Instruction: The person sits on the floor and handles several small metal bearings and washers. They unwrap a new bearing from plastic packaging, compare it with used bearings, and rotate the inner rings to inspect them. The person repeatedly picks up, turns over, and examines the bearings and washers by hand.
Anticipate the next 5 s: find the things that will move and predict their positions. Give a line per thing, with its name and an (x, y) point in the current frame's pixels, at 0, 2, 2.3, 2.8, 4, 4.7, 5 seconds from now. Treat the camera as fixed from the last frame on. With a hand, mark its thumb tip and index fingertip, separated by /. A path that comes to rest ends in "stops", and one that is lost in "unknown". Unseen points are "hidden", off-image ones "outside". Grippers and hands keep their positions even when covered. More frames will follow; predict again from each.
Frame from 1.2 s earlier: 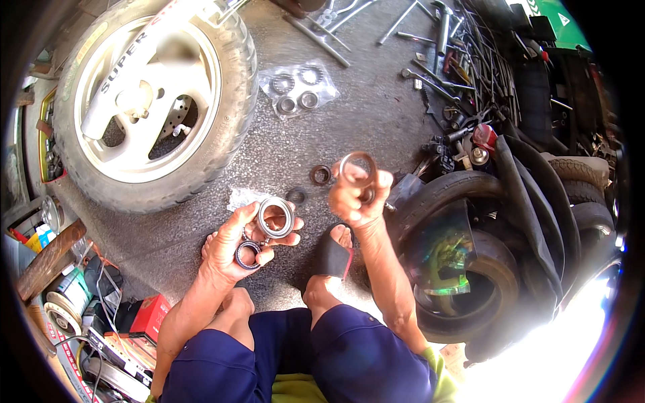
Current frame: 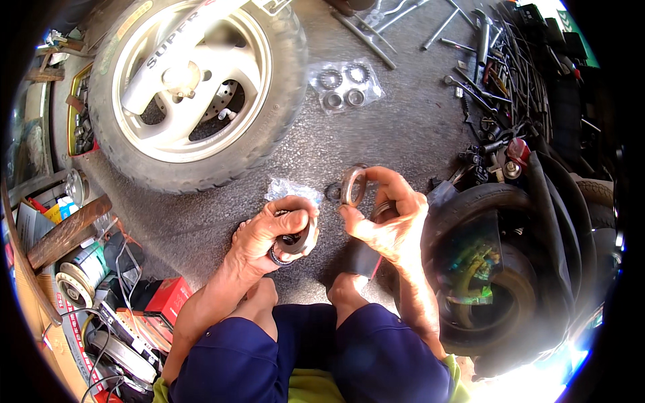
large rusty bearing race: (354, 187) (371, 193) (357, 201) (382, 211) (338, 218) (342, 177) (328, 165)
flat silver bearing race: (293, 234) (328, 216) (319, 218) (332, 218) (328, 214) hidden hidden
black ball bearing ring: (279, 255) (281, 250) (286, 258) (282, 254) (284, 255) (283, 224) (275, 217)
steel ball cage ring: hidden (292, 229) (292, 219) (284, 219) (285, 221) (298, 194) (295, 193)
shiny steel bearing cup: (384, 213) (397, 222) (377, 233) (407, 223) (371, 248) (396, 203) (384, 200)
left hand: (295, 209)/(315, 213) (312, 206)/(321, 198) (330, 221)/(332, 211) (317, 218)/(326, 202) (315, 223)/(330, 211) (294, 171)/(326, 166) (275, 165)/(311, 152)
right hand: (346, 210)/(364, 177) (357, 215)/(385, 185) (344, 220)/(376, 185) (383, 232)/(376, 200) (336, 241)/(355, 196) (339, 226)/(360, 152) (322, 224)/(352, 132)

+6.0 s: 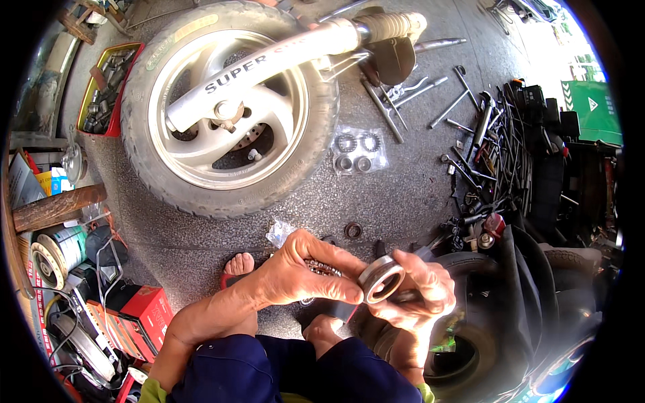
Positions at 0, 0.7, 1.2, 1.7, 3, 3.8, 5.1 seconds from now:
large rusty bearing race: (383, 280) (350, 286) (351, 283) (357, 244) (381, 233) (372, 243) (377, 210)
black ball bearing ring: (306, 298) (303, 294) (307, 292) (315, 276) (330, 280) (322, 286) (306, 271)
steel ball cage ring: (321, 269) (318, 261) (321, 262) (336, 245) (345, 234) (334, 238) (318, 245)
shiny steel bearing cup: (406, 296) (383, 301) (384, 297) (389, 268) (410, 266) (404, 277) hidden
left hand: (355, 302)/(367, 275) (318, 292)/(354, 260) (315, 292)/(355, 265) (294, 212)/(359, 229) (265, 191)/(375, 197) (255, 198)/(363, 211) (293, 205)/(351, 215)
right hand: (362, 293)/(401, 250) (338, 303)/(364, 256) (339, 307)/(367, 258) (333, 280)/(375, 207) (346, 277)/(401, 190) (343, 286)/(394, 208) (368, 215)/(385, 202)

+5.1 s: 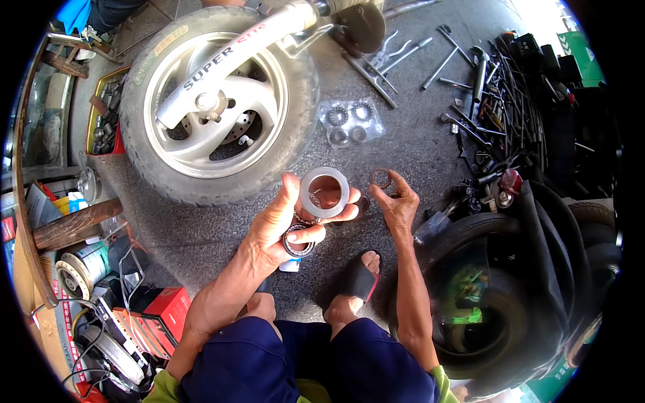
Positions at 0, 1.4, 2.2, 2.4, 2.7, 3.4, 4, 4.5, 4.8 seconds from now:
flat silver bearing race: (324, 191) (277, 172) (308, 214) (306, 220) (328, 229) (299, 213) (288, 213) stops
black ball bearing ring: (298, 240) (275, 229) (284, 245) (285, 248) (306, 257) (293, 244) (285, 240) stops
steel ball cage ring: (307, 212) (282, 201) (295, 226) hidden hidden hidden hidden hidden hidden
shiny steel bearing cup: hidden hidden hidden hidden hidden (386, 215) (385, 230) (394, 258) (369, 240)
flat rusty bearing race: (361, 203) (361, 203) (358, 206) (369, 199) (365, 211) (326, 198) (313, 195) stops
left hand: (273, 173)/(340, 180) (224, 168)/(286, 152) (290, 190)/(319, 202) (299, 198)/(320, 212) (335, 222)/(344, 227) (309, 202)/(317, 206) (296, 197)/(307, 200) stops
right hand: (373, 187)/(389, 171) (363, 220)/(364, 204) (355, 212)/(366, 197) (381, 204)/(365, 199) (384, 220)/(356, 208) (408, 191)/(371, 186) (408, 208)/(353, 183) (417, 242)/(363, 245) (377, 220)/(348, 214)

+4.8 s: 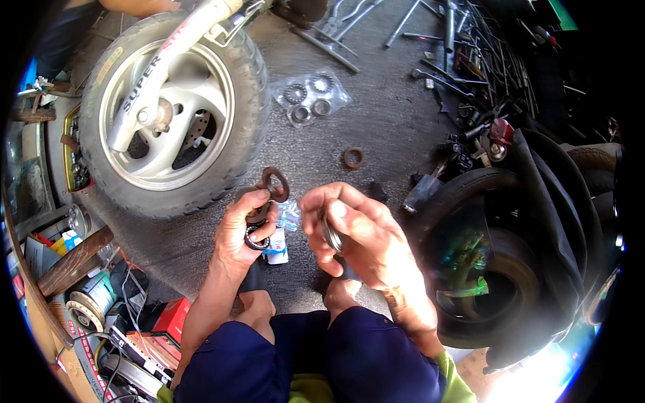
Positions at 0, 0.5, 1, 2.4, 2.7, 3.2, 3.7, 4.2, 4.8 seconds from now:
flat silver bearing race: (256, 209) (254, 210) (258, 204) (275, 193) (283, 208) (266, 201) (285, 206) (291, 197) (285, 218)
black ball bearing ring: (257, 237) (255, 237) (262, 242) (263, 235) (271, 241) (255, 240) (264, 245) (266, 243) (269, 249)
steel ball cage ring: hidden hidden hidden (271, 211) (275, 218) (261, 218) (275, 220) (279, 215) (285, 222)
shiny steel bearing cup: (332, 229) (320, 222) hidden (344, 184) (314, 220) (311, 221) (308, 222) (352, 210) (313, 247)
flat rusty bearing race: (275, 184) (273, 184) (289, 189) (309, 165) stops
left hand: (260, 193)/(270, 195) (257, 194)/(267, 192) (271, 198)/(277, 196) (251, 168)/(295, 167) (266, 176)/(301, 186) (245, 174)/(281, 183) (258, 179)/(294, 191) (248, 170)/(308, 175) (234, 173)/(316, 181)
right hand: (335, 205)/(305, 202) (320, 245)/(311, 191) (315, 197)/(321, 187) (329, 201)/(338, 164) (283, 209)/(277, 192) (271, 207)/(267, 177) (299, 225)/(286, 190) (317, 220)/(317, 200) (295, 247)/(285, 227)

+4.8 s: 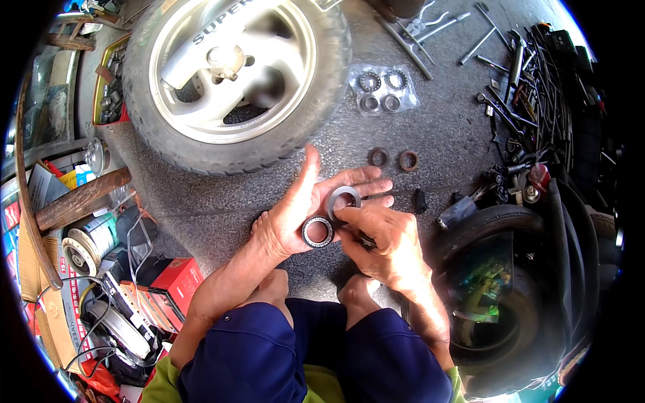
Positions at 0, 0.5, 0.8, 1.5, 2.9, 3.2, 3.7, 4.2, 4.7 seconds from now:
flat silver bearing race: (344, 204) (346, 207) (344, 206) (361, 189) (371, 181) (368, 182) (368, 182) hidden hidden
black ball bearing ring: (317, 232) (320, 234) (317, 236) (318, 225) (325, 216) (324, 216) (361, 194) (359, 191) (354, 193)
steel ball cage ring: (342, 209) (349, 201) (352, 198) (361, 189) (371, 181) (368, 182) (368, 182) hidden hidden
shiny steel bearing cup: (365, 240) (359, 236) (362, 232) (391, 214) hidden hidden (390, 224) (384, 223) (381, 220)
left hand: (302, 143)/(380, 174) (307, 151)/(374, 187) (302, 153)/(372, 186) (328, 163)/(361, 174) (324, 147)/(371, 166) (321, 146)/(373, 164) (341, 172)/(367, 175) (342, 174)/(363, 179) (344, 181)/(359, 179)
right hand: (344, 236)/(342, 214) (346, 232)/(348, 220) (346, 232)/(350, 221) (375, 192)/(366, 192) (327, 240)/(328, 210) (328, 235)/(331, 217) (361, 204)/(363, 200) (352, 208)/(378, 174) (347, 215)/(372, 176)

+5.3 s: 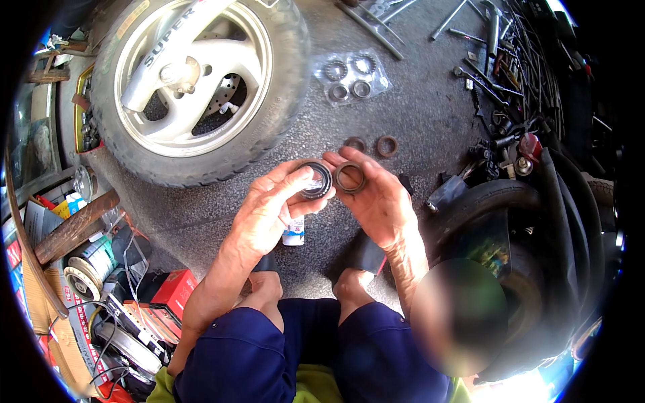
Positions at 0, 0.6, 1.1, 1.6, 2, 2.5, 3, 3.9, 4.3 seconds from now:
flat silver bearing race: hidden hidden hidden (327, 174) (334, 174) (339, 185) (336, 182) (337, 175) hidden
black ball bearing ring: (313, 179) (313, 179) (322, 180) (321, 194) (292, 218) (298, 221) (297, 222) (323, 207) (339, 188)
steel ball cage ring: hidden hidden hidden (327, 175) (334, 174) (340, 185) hidden hidden hidden
shiny steel bearing cup: (350, 177) (348, 170) (361, 202) (348, 216) (330, 222) (339, 187) (336, 183) stops
left hand: (303, 172)/(317, 165) (302, 169)/(318, 161) (305, 165)/(323, 163) (290, 152)/(330, 162) (281, 146)/(336, 159) (311, 171)/(335, 163) (310, 166)/(336, 162) (307, 163)/(339, 166) (310, 171)/(338, 170)
right hand: (371, 159)/(343, 150) (367, 162)/(349, 148) (322, 210)/(337, 162) (312, 218)/(325, 178) (320, 240)/(319, 190) (327, 208)/(337, 160) (324, 208)/(334, 162) (324, 225)/(331, 197) (335, 207)/(348, 162)

